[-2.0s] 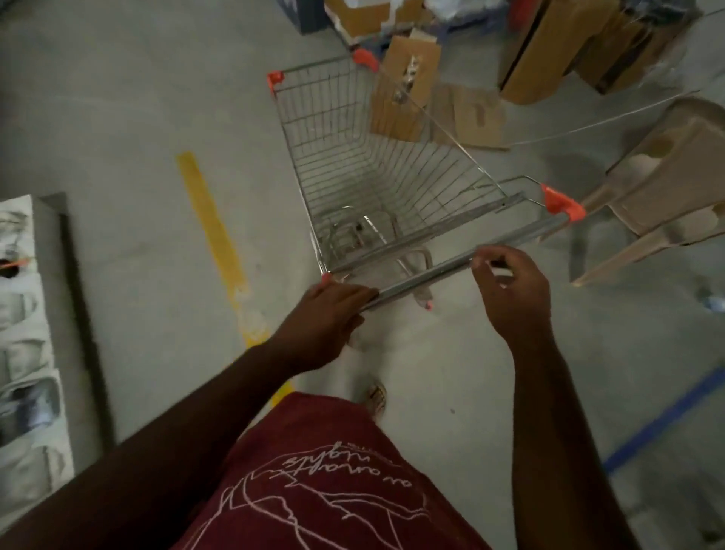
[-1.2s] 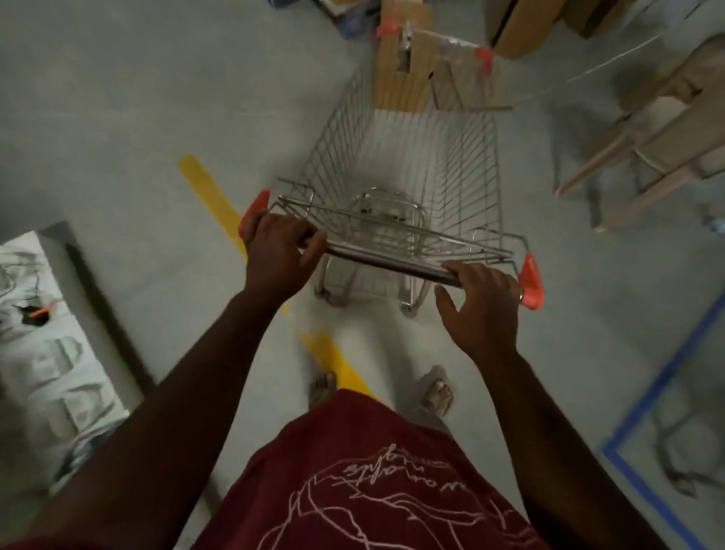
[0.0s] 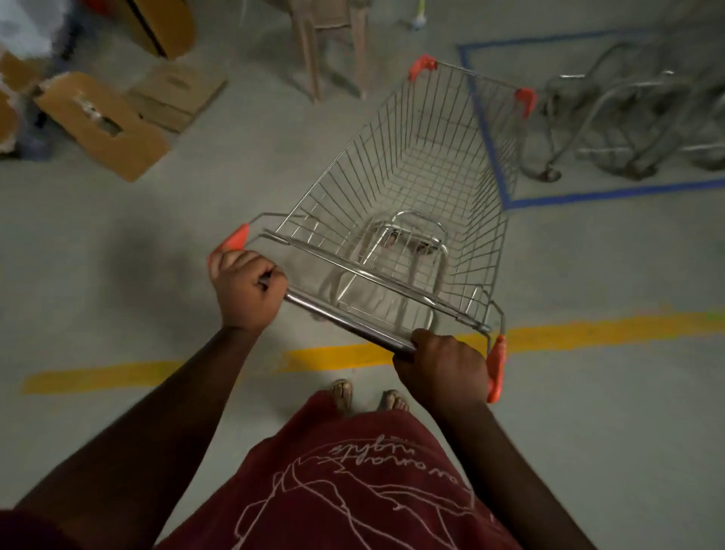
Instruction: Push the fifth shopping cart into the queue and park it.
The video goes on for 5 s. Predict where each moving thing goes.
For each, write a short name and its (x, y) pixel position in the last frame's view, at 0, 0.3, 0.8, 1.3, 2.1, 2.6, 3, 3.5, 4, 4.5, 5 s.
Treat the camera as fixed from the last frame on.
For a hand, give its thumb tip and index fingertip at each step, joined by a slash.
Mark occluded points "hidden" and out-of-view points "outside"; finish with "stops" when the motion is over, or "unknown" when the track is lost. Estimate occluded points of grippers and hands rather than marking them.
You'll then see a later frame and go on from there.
wire shopping cart with orange corners and plain handle: (410, 215) (447, 226) (559, 273) outside outside outside outside outside outside outside outside
left hand: (272, 266)/(271, 281) (321, 250)/(318, 264) (421, 274)/(413, 288) (610, 298)/(593, 312) outside outside outside outside outside outside outside
right hand: (408, 351)/(419, 349) (431, 353)/(453, 363) (523, 397)/(534, 411) outside outside outside outside outside outside outside outside

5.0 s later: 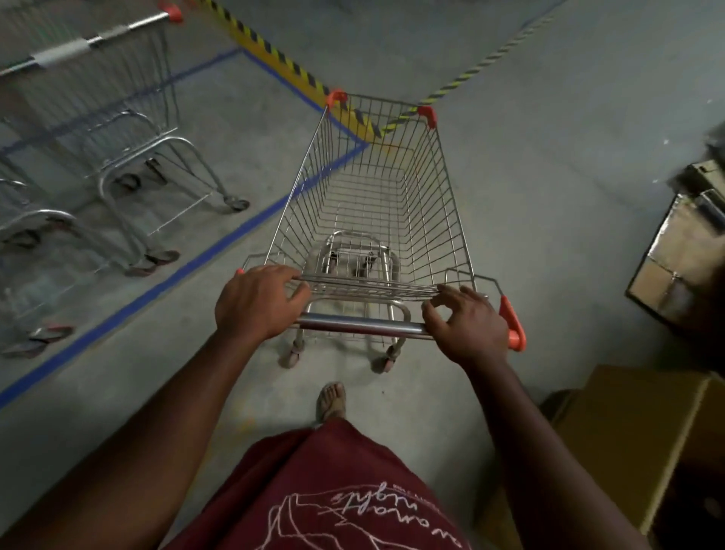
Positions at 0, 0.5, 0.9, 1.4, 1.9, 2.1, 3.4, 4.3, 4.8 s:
wire shopping cart with orange corners and plain handle: (366, 215) (394, 136) (402, 93) (371, 43) (332, 11) outside outside outside outside
wire shopping cart with white handle sleeve and tape: (102, 119) (102, 119) (102, 119) (102, 119) (102, 119) (102, 119) (102, 119) (50, 91) (55, 77)
left hand: (305, 284)/(298, 273) (368, 166)/(358, 163) (393, 111)/(385, 112) (373, 56)/(369, 64) (341, 18)/(339, 29) (324, 0)/(320, 13) outside (204, 13)/(154, 10) (206, 5)/(151, 1)
right hand: (425, 304)/(430, 306) (458, 180)/(460, 188) (472, 111)/(473, 123) (442, 48)/(444, 55) outside/(405, 7) outside outside outside outside

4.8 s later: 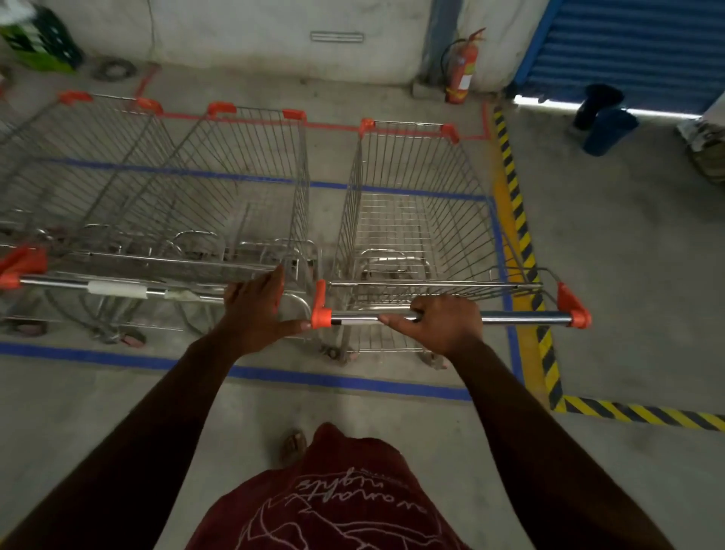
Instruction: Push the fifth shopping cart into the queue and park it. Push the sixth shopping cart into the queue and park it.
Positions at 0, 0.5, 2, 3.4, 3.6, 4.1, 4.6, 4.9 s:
wire shopping cart with white handle sleeve and tape: (232, 215) (235, 217) (228, 218) (239, 228) (239, 228) (239, 228) (246, 218) (249, 218)
wire shopping cart with torn white handle label: (74, 193) (74, 193) (74, 193) (74, 193) (74, 193) (74, 193) (58, 194) (54, 194)
left hand: (311, 325)/(281, 264) (303, 328)/(279, 268) (279, 319)/(274, 268) outside outside outside outside outside
right hand: (381, 320)/(425, 325) (365, 314)/(414, 325) (358, 319)/(364, 300) outside outside outside (2, 290)/(37, 278) outside/(33, 281)

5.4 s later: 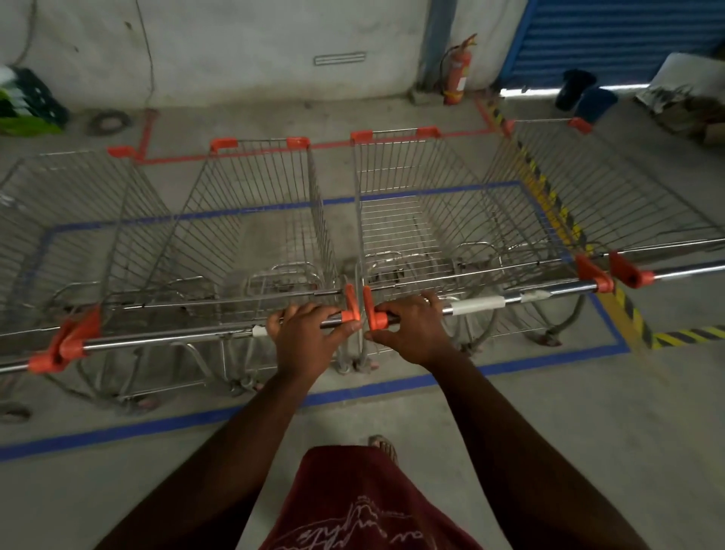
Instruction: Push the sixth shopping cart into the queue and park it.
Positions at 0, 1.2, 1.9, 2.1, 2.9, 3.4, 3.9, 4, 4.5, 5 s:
wire shopping cart with white handle sleeve and tape: (431, 232) (429, 226) (461, 223) stops
wire shopping cart with torn white handle label: (249, 249) (255, 243) (253, 265) (253, 265) (260, 244) (271, 242) (285, 239) (286, 239) (303, 233) (303, 233)
wire shopping cart with one orange front corner: (74, 261) (74, 261) (74, 261) (74, 261) (54, 266) (49, 264) (49, 260) (45, 261) (28, 274) (28, 274)
left hand: (358, 320)/(338, 314) (362, 317)/(344, 308) (112, 418)/(116, 397) (13, 448)/(19, 430) (51, 359)/(64, 333) (46, 357)/(59, 334) (44, 359)/(58, 332) (42, 360)/(58, 333) outside outside
right hand: (365, 331)/(375, 313) (363, 322)/(372, 310) (102, 400)/(87, 386) outside (72, 349)/(97, 346) (75, 349)/(92, 347) (70, 349)/(89, 346) (69, 348)/(87, 344) outside outside

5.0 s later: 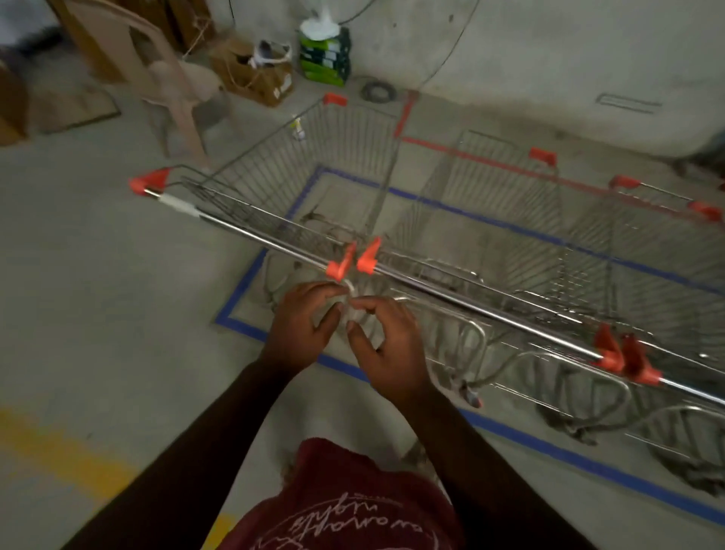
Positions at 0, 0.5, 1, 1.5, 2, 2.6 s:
wire shopping cart with one orange front corner: (487, 249) (483, 244) (485, 239) (476, 235) stops
wire shopping cart with white sleeve and one orange front corner: (300, 193) (308, 188) (300, 165) (299, 177) (308, 190) (308, 190)
left hand: (339, 303)/(342, 288) (337, 267)/(339, 262) (324, 224)/(326, 223) (329, 251)/(326, 242) (339, 263)/(337, 255) (343, 266)/(341, 255)
right hand: (355, 323)/(355, 304) (354, 275)/(372, 252) (354, 263)/(375, 246) (360, 279)/(376, 252) (366, 279)/(377, 253) (368, 281)/(377, 256)

